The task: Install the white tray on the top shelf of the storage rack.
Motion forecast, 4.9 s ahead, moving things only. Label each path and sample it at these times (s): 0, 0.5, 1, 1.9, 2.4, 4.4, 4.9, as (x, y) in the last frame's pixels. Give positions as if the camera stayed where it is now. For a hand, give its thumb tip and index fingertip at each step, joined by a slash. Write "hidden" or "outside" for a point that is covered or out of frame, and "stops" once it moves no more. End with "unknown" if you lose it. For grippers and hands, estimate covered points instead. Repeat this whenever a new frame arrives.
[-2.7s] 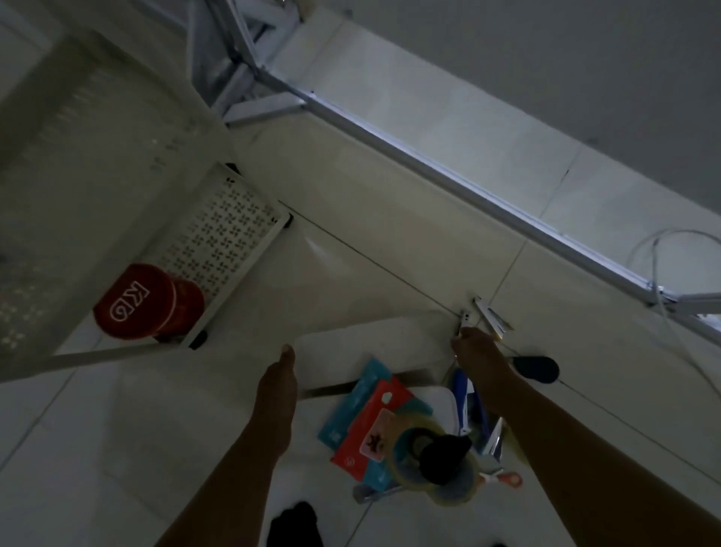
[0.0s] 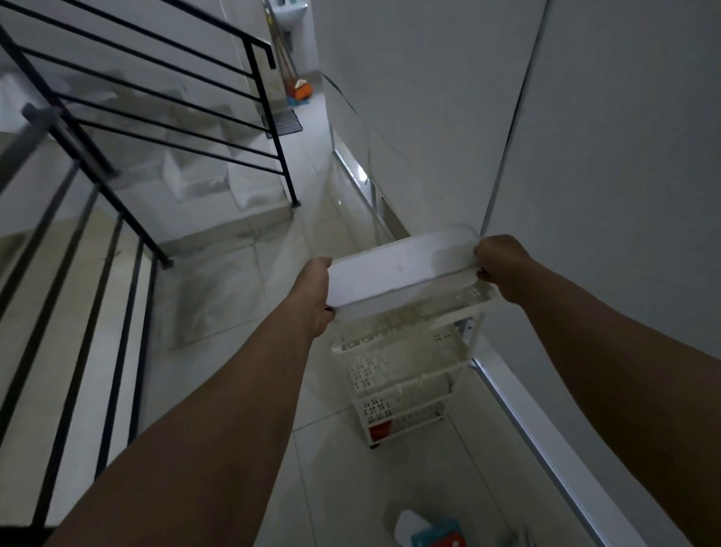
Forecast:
white lidded plastic tray: (403, 271) (401, 270) (401, 268) (389, 270) (388, 265) hidden hidden
white lidded plastic tray: (411, 527) (411, 527) (411, 527) (411, 527) (411, 527) (418, 517) (443, 521)
right hand: (481, 253)/(477, 256) (462, 252)/(464, 254) (463, 254)/(465, 257) (454, 261)/(454, 257) (458, 271)/(458, 271) outside (482, 532)/(484, 520)

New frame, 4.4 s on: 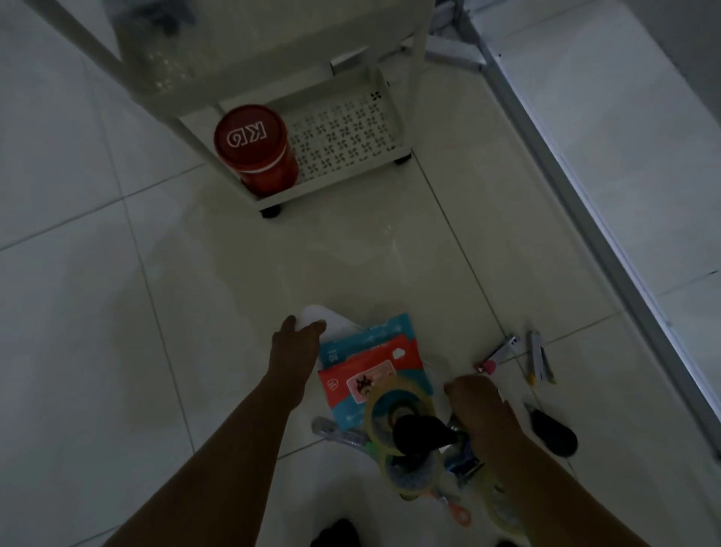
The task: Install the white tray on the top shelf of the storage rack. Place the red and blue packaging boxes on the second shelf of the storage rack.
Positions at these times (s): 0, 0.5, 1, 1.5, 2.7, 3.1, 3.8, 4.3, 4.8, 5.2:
white lidded plastic tray: (329, 324) (375, 330) (389, 285) hidden hidden hidden hidden hidden hidden hidden
red and blue packet: (366, 337) (368, 344) (396, 356) stops
left hand: (320, 318)/(290, 315) (299, 304)/(281, 294) (272, 288)/(233, 279) unknown
right hand: (454, 383)/(454, 389) (459, 345)/(465, 323) (525, 261)/(528, 225) unknown

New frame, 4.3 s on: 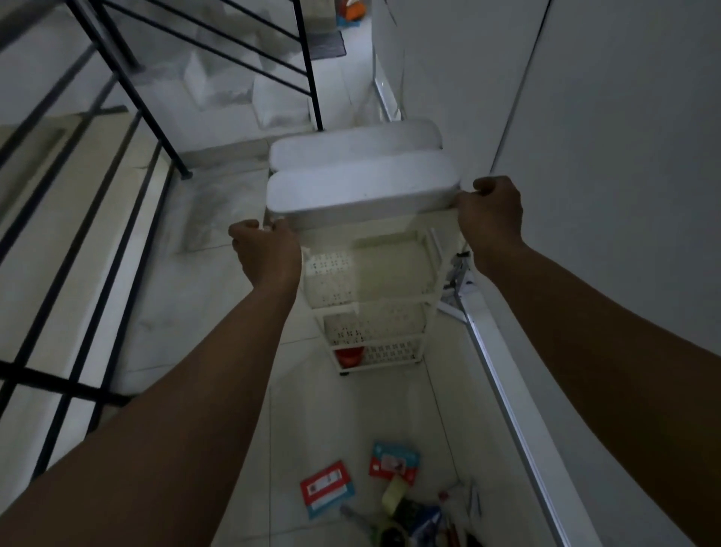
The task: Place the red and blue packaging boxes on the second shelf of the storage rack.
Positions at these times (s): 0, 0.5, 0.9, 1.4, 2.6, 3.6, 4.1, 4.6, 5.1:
red and blue packet: (394, 462) (394, 462) (394, 462) (387, 459) (364, 468) (358, 495) (366, 442) (372, 394) (366, 311)
red and blue packet: (327, 488) (327, 488) (327, 488) (335, 478) (357, 444) (348, 473) (359, 417) hidden hidden
left hand: (275, 216)/(256, 222) (347, 367)/(343, 366) (350, 458)/(340, 453) (338, 490)/(324, 462) (363, 468)/(365, 462) (356, 486)/(358, 489) (365, 442)/(367, 433) (366, 387)/(360, 380) (354, 307)/(346, 297)
right hand: (462, 186)/(477, 176) (437, 359)/(442, 355) (410, 452)/(413, 446) (395, 461)/(398, 446) (424, 472)/(427, 470) (412, 492)/(412, 485) (382, 437)/(379, 439) (385, 391)/(383, 389) (384, 309)/(379, 306)

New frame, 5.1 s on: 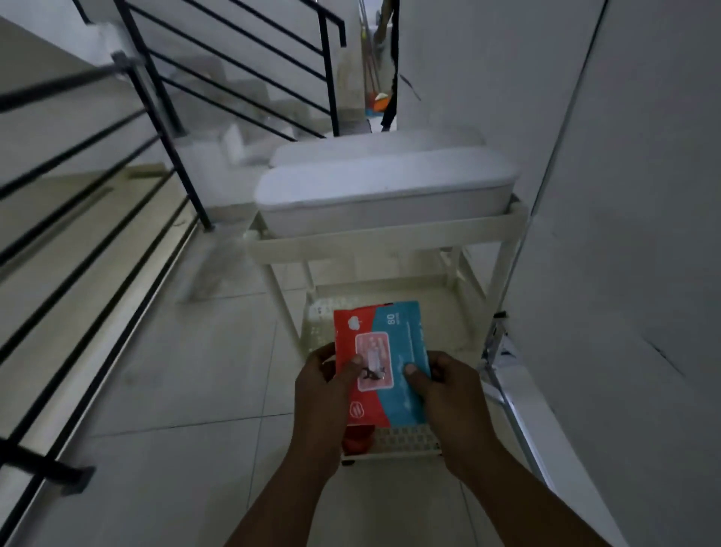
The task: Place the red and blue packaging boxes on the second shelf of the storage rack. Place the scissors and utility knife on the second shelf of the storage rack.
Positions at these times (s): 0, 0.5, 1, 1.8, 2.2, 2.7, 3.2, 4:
red and blue packet: (381, 363) (352, 315) (332, 313) (349, 364) hidden hidden hidden hidden
left hand: (364, 356)/(354, 343) (340, 321)/(337, 309) (355, 341)/(358, 338) (416, 416)/(410, 400) outside outside outside outside
right hand: (408, 362)/(400, 358) (377, 318)/(370, 316) (349, 327)/(357, 323) (451, 404)/(450, 409) outside outside outside outside

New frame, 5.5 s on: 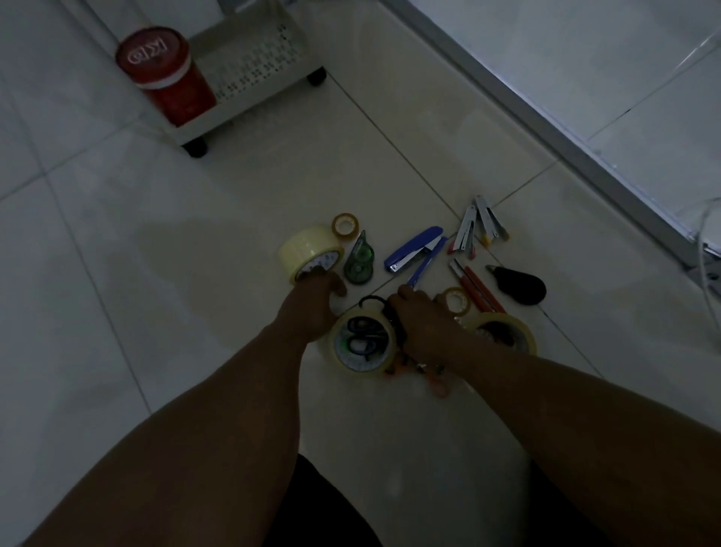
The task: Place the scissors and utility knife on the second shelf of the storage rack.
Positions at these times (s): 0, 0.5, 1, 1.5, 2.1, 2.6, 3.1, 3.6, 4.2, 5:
bunch of black and orange scissors: (381, 338) (374, 327) (370, 302) (374, 291) (384, 262) (408, 245) (420, 240) (403, 228) (350, 11) hidden
orange-handled scissors: hidden hidden hidden hidden (390, 320) (393, 324) (360, 286) (351, 251) outside hidden
left hand: (338, 313)/(337, 288) (326, 302)/(344, 301) (353, 308)/(348, 290) (384, 315)/(359, 272) (378, 306)/(360, 263) (382, 333)/(383, 296) (380, 294)/(362, 302) (372, 248)/(369, 263) outside unknown
right hand: (397, 344)/(388, 305) (392, 356)/(384, 304) (383, 316)/(395, 280) (386, 306)/(388, 281) (385, 281)/(400, 265) (413, 264)/(417, 246) (425, 279)/(424, 262) (396, 228)/(406, 218) outside unknown

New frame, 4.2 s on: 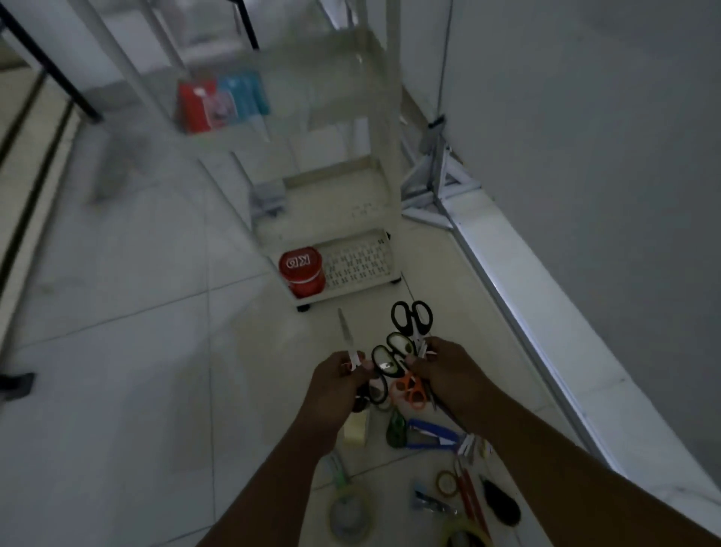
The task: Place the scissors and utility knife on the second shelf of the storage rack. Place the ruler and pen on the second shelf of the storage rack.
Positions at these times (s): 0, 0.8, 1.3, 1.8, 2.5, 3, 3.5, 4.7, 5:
bunch of black and orange scissors: (409, 352) (311, 10) (326, 23) (333, 60) (325, 68) (316, 39) hidden hidden hidden
orange-handled scissors: (354, 356) (249, 17) (292, 63) (314, 101) (311, 88) hidden hidden hidden hidden
left hand: (373, 361)/(374, 364) (254, 29)/(260, 32) (291, 61)/(295, 57) (299, 72)/(291, 67) (323, 87)/(317, 96) (298, 29)/(303, 23) (400, 245)/(395, 264) (424, 491)/(422, 483) (429, 504)/(434, 482)
right hand: (401, 352)/(399, 347) (312, 15)/(304, 26) (332, 40)/(326, 31) (344, 39)/(356, 42) (356, 61)/(361, 57) unknown

